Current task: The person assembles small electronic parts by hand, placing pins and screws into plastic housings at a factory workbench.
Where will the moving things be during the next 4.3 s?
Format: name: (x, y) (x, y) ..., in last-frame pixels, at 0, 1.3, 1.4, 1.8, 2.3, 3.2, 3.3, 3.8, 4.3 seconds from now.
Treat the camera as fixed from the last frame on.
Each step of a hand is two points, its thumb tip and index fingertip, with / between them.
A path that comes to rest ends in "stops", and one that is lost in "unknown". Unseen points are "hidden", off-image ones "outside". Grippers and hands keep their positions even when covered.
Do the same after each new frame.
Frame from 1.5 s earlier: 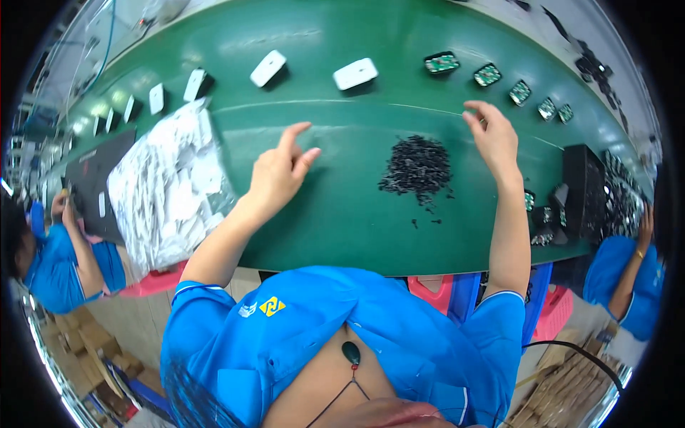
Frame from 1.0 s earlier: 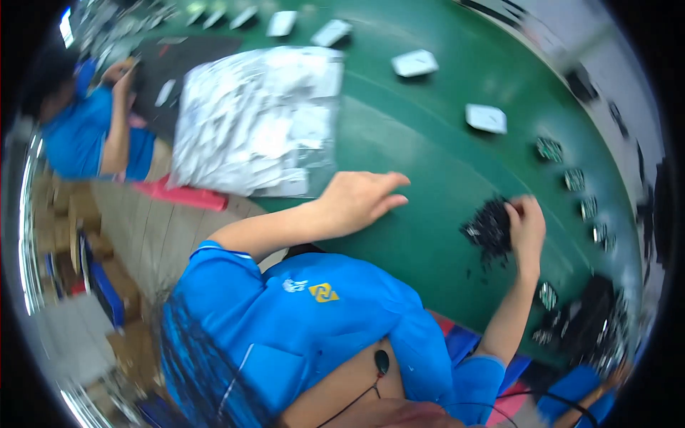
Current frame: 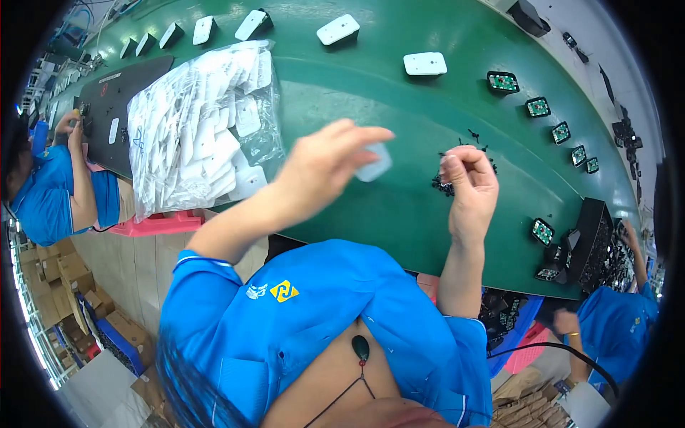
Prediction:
white plastic cover: (372, 163) (435, 168) (435, 168) (421, 173) (419, 181) (391, 164) (390, 162) (378, 144) (397, 128)
black housing with circuit board: (502, 82) (502, 82) (502, 82) (502, 82) (502, 82) (477, 72) (466, 74) (436, 114) (370, 140)
small black pin: (442, 155) (423, 178) (422, 176) (415, 176) (407, 175) (390, 154) (388, 152) (378, 141) hidden
left hand: (369, 158)/(384, 132) (416, 172)/(417, 173) (417, 177)/(419, 176) (404, 179)/(407, 175) (395, 170)/(406, 167) (393, 186)/(392, 137) (392, 184)/(390, 136) (365, 155)/(385, 126) (342, 145)/(355, 117)
right hand: (447, 158)/(449, 157) (426, 183)/(433, 188) (424, 180)/(431, 186) (403, 185)/(418, 187) (412, 182)/(417, 179) (472, 76)/(482, 57) (460, 79)/(474, 66) (438, 128)/(443, 102) (387, 154)/(379, 127)

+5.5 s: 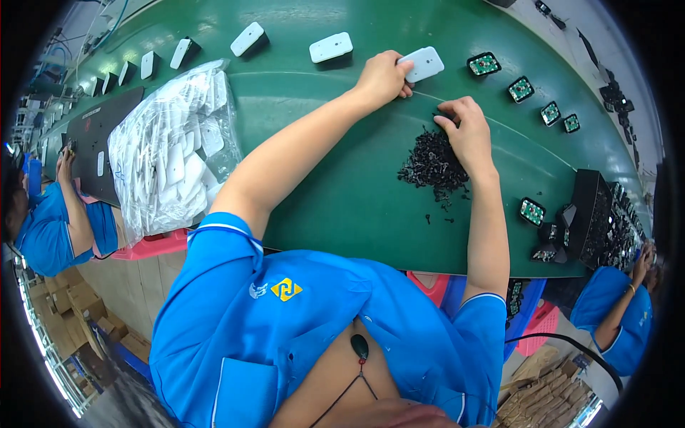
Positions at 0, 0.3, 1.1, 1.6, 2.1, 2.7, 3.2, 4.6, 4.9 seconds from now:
white plastic cover: (422, 64) (414, 57) (393, 55) stops
white plastic cover: hidden hidden hidden hidden (333, 205) (335, 266) (381, 218) (399, 175) (402, 188)
small black pin: hidden hidden hidden (383, 157) (359, 186) (407, 202) (404, 171) (396, 179) (383, 159)
left hand: (412, 63)/(408, 67) (402, 62)/(384, 54) (214, 141)/(218, 125) (196, 139)/(201, 121) (326, 178)/(333, 170) (329, 266)/(336, 267) (359, 227)/(365, 214) (386, 179)/(383, 182) (390, 191)/(388, 192)
right hand: (439, 119)/(444, 110) (437, 113)/(437, 109) (443, 105)/(444, 103) (392, 155)/(396, 150) (355, 187)/(358, 185) (394, 205)/(403, 206) (388, 173)/(396, 175) (413, 190)/(436, 171) (399, 197)/(412, 191)

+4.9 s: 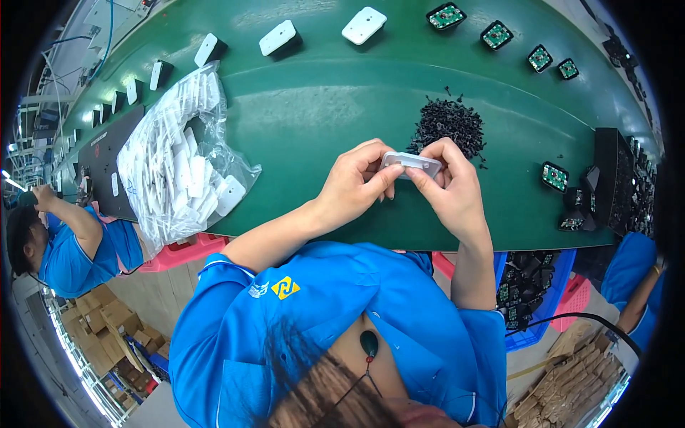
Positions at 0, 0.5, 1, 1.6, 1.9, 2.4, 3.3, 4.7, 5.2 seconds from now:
white plastic cover: (411, 164) (371, 116) (367, 119) (368, 127) (360, 128) hidden hidden hidden (368, 107)
black housing with circuit board: (445, 16) (445, 16) (400, 15) (400, 69) (373, 103) (358, 128) (349, 121) (357, 130) (373, 96)
small black pin: (386, 135) (365, 111) (367, 112) (365, 125) (366, 127) hidden hidden hidden hidden
left hand: (399, 168)/(398, 170) (355, 96)/(359, 97) (369, 132)/(347, 93) (340, 138)/(358, 109) (322, 131)/(326, 96) (330, 139)/(352, 113) (327, 131)/(342, 109) (331, 125)/(348, 110) (364, 114)/(361, 93)
right hand: (410, 173)/(424, 165) (454, 49)/(452, 29) (395, 26)/(415, 11) (400, 80)/(404, 55) (388, 118)/(386, 90) (376, 142)/(366, 117) (358, 134)/(353, 117) (373, 140)/(366, 116) (373, 107)/(377, 81)

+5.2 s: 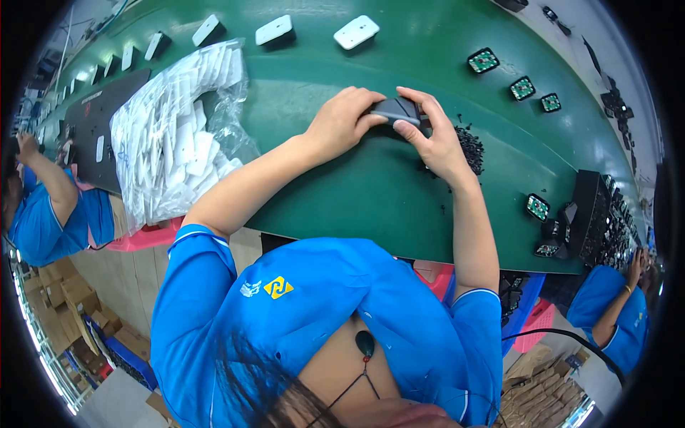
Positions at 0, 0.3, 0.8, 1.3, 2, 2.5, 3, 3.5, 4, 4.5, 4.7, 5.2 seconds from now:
white plastic cover: (394, 117) (449, 108) (438, 47) (412, 42) stops
white plastic cover: hidden hidden hidden hidden hidden (291, 146) (390, 175) (407, 161) (405, 141) (416, 151) (411, 148) (407, 166)
black housing with circuit board: (396, 107) (446, 95) hidden hidden (406, 53) stops
small black pin: hidden hidden hidden hidden hidden (397, 118) (409, 150) (424, 129) (403, 149) (410, 158) (407, 155) (389, 142)
left hand: (382, 122)/(383, 102) (434, 103)/(427, 101) (424, 41)/(417, 49) (436, 59)/(416, 32) (214, 127)/(201, 116) (290, 127)/(292, 110) (401, 152)/(400, 148) (410, 152)/(407, 131) (393, 156)/(396, 152) (402, 160)/(406, 151) (397, 157)/(398, 155) (394, 170)/(394, 167)
right hand: (396, 118)/(401, 94) (445, 100)/(446, 89) (502, 135)/(503, 127) (455, 113)/(465, 113) (437, 98)/(435, 95) (403, 121)/(406, 97) (413, 154)/(416, 147) (429, 140)/(434, 136) (412, 158)/(419, 156) (410, 164)/(421, 166) (413, 163)/(422, 161) (408, 172)/(416, 166)

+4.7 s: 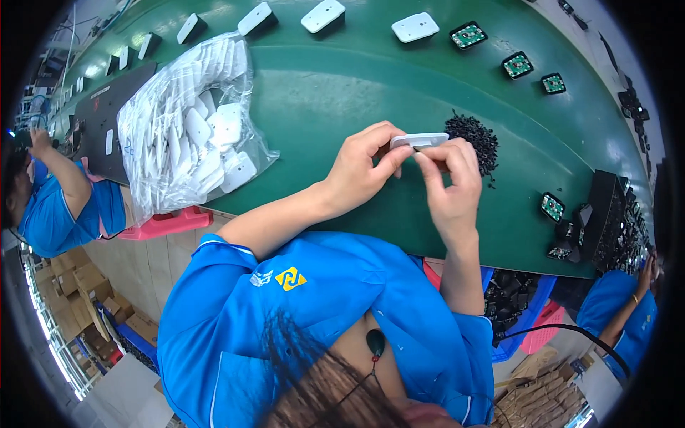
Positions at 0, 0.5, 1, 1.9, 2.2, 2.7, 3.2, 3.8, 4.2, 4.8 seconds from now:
white plastic cover: (420, 141) (426, 161) (394, 124) (378, 120) (370, 119) (348, 117) hidden hidden hidden (395, 93)
black housing with circuit board: (468, 36) (468, 36) (468, 36) (468, 36) (454, 40) (417, 73) (405, 74) (347, 125) (353, 127) (392, 79)
small black pin: (415, 149) (397, 134) (382, 122) hidden hidden (364, 119) hidden hidden hidden hidden
left hand: (404, 150)/(405, 148) (402, 163)/(402, 161) (367, 104)/(367, 107) (397, 155)/(379, 98) (372, 150)/(372, 98) (347, 136)/(363, 96) unknown
right hand: (421, 157)/(430, 155) (416, 167)/(425, 160) (413, 131)/(427, 113) (475, 34)/(454, 3) (468, 54)/(461, 29) (423, 92)/(429, 62) (419, 77)/(427, 64) (379, 138)/(365, 110) (381, 137)/(358, 118) (425, 74)/(425, 58)

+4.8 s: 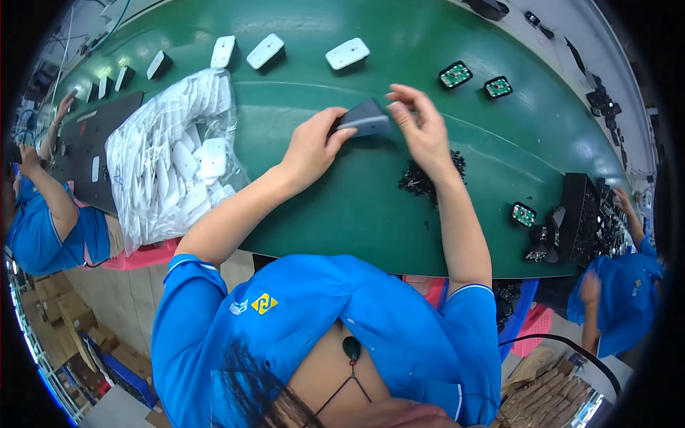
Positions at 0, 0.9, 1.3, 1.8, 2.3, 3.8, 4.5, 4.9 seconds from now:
white plastic cover: (365, 126) (412, 67) (375, 63) stops
white plastic cover: hidden hidden hidden hidden hidden (388, 162) (381, 162) (383, 175)
black housing with circuit board: (362, 111) hidden hidden hidden (379, 76) stops
left hand: (351, 132)/(344, 116) (391, 67)/(371, 52) (406, 75)/(383, 51) (212, 158)/(201, 148) (158, 157)/(156, 151) (373, 168)/(378, 153) (371, 169)/(371, 163) (375, 176)/(374, 172)
right hand: (392, 105)/(392, 89) (455, 158)/(460, 158) (466, 157)/(470, 159) (476, 148)/(478, 140) (464, 153)/(471, 146) (392, 171)/(400, 173) (387, 176)/(395, 172) (383, 183)/(390, 173)

